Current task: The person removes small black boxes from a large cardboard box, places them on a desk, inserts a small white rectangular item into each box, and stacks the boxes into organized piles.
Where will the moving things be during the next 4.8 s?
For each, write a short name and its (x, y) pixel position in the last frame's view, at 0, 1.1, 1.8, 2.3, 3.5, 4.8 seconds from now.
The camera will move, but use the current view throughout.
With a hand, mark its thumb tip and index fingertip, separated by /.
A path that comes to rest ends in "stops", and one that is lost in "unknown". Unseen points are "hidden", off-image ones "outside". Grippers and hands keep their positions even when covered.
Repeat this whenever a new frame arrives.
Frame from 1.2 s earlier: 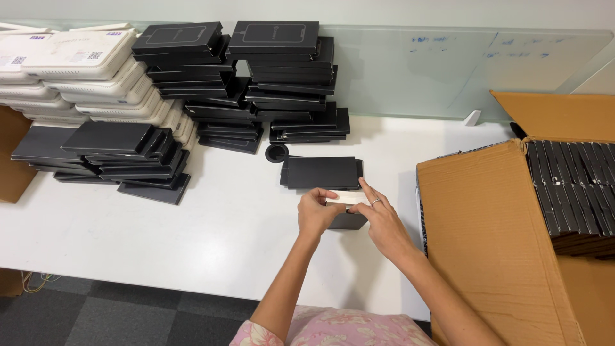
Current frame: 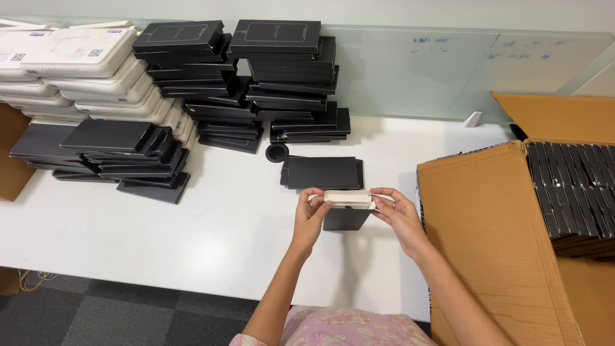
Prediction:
small flat black box: (347, 212) (346, 215) (346, 215) (369, 201) outside outside
left hand: (329, 200)/(325, 192) (339, 209)/(339, 201) (338, 214)/(339, 206) (345, 205)/(334, 183) (549, 224)/(533, 190) (537, 223)/(541, 197)
right hand: (378, 199)/(370, 193) (366, 207)/(363, 199) (363, 217)/(364, 206) (394, 210)/(403, 197) outside outside

